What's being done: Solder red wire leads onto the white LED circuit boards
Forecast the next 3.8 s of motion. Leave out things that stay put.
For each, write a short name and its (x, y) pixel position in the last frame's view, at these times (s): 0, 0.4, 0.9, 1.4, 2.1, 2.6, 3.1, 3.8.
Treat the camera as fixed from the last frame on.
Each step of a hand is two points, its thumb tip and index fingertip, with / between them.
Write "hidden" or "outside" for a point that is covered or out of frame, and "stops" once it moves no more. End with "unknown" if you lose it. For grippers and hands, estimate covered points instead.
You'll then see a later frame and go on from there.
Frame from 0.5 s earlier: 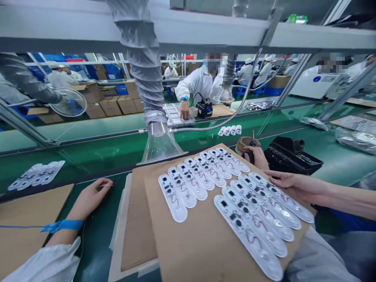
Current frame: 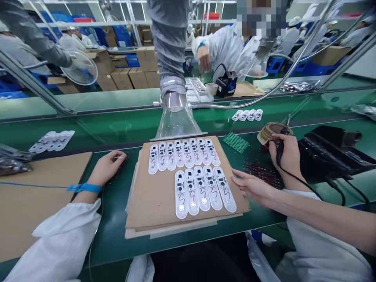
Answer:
black soldering iron: (281, 143) (281, 142) (274, 151) (252, 195) (224, 160) (234, 193) (245, 195) (236, 186)
thin silver solder wire: (122, 157) (122, 157) (134, 159) (143, 146) (102, 181) hidden hidden hidden
cardboard sheet carrying white LED boards: (188, 182) (188, 182) (188, 182) (186, 184) (166, 186) (163, 189) (185, 198) (184, 190)
left hand: (126, 155)/(124, 158) (124, 155)/(123, 158) (135, 150)/(136, 152) (144, 144)/(141, 147) (111, 175)/(113, 182) (106, 204)/(113, 213) (151, 245)/(151, 263) (125, 164)/(129, 171)
right hand: (231, 176)/(228, 169) (269, 141)/(269, 135) (264, 151)/(260, 149) (239, 211)/(238, 194) (216, 161)/(214, 157) (220, 198)/(222, 190) (233, 208)/(231, 194) (228, 185)/(226, 179)

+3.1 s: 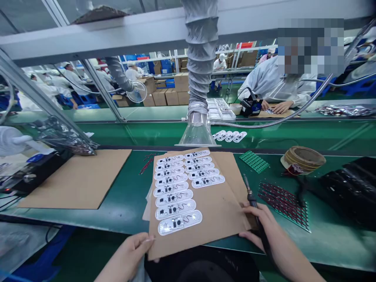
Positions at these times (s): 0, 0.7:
black soldering iron: (257, 215) (247, 204)
cardboard sheet carrying white LED boards: (194, 200) (195, 192)
left hand: (161, 231)/(157, 251) (152, 163)/(153, 169)
right hand: (242, 226)/(241, 211) (239, 201)/(237, 195)

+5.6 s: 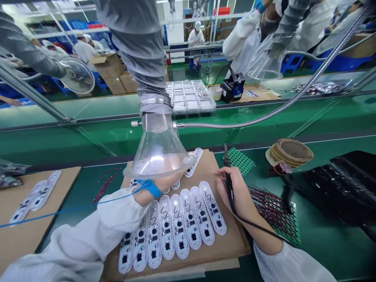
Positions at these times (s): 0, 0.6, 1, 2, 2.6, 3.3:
black soldering iron: (229, 184) (203, 162) (207, 167) (235, 198) (225, 195) (238, 183)
thin silver solder wire: hidden hidden hidden (126, 187) (173, 190) hidden
right hand: (220, 178)/(218, 173) (197, 166)/(196, 155) (198, 170)/(195, 161) (221, 195)/(220, 190) (211, 186)/(210, 196) (229, 177)/(229, 180)

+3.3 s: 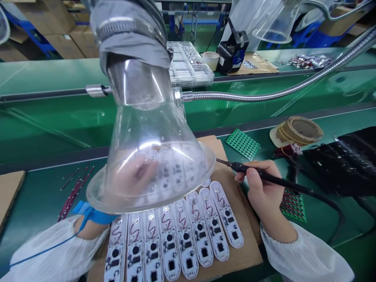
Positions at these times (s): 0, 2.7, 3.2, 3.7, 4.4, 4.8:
black soldering iron: (258, 174) (246, 175) (240, 173) (240, 175) (228, 172) (226, 172)
right hand: (248, 168)/(245, 169) (221, 166)/(222, 166) (220, 164)/(221, 168) (216, 166)/(219, 168) (210, 164)/(212, 168) (206, 167)/(210, 167)

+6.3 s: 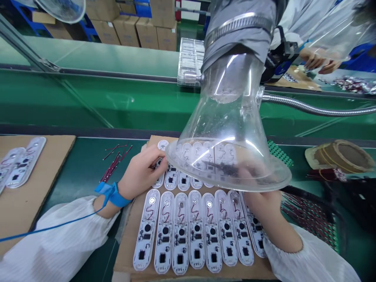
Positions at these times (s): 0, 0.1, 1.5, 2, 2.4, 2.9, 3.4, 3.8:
black soldering iron: (253, 176) (251, 176) (254, 185) (237, 187) (234, 187) (232, 184) (233, 184) (219, 178)
thin silver solder wire: hidden hidden (155, 156) (162, 159) (164, 162) (160, 159) (153, 156) (151, 157)
left hand: (166, 157)/(166, 163) (167, 157)/(166, 163) (156, 156)/(154, 164) (159, 159)/(158, 166) (161, 160)/(157, 169) (158, 158)/(157, 166) (148, 158)/(148, 159) (147, 158)/(147, 163)
right hand: (236, 168)/(233, 168) (234, 168)/(231, 169) (231, 172)/(231, 173) (216, 173)/(217, 174) (213, 176)/(215, 177) (212, 175)/(213, 176) (218, 176)/(218, 177) (204, 169)/(208, 174)

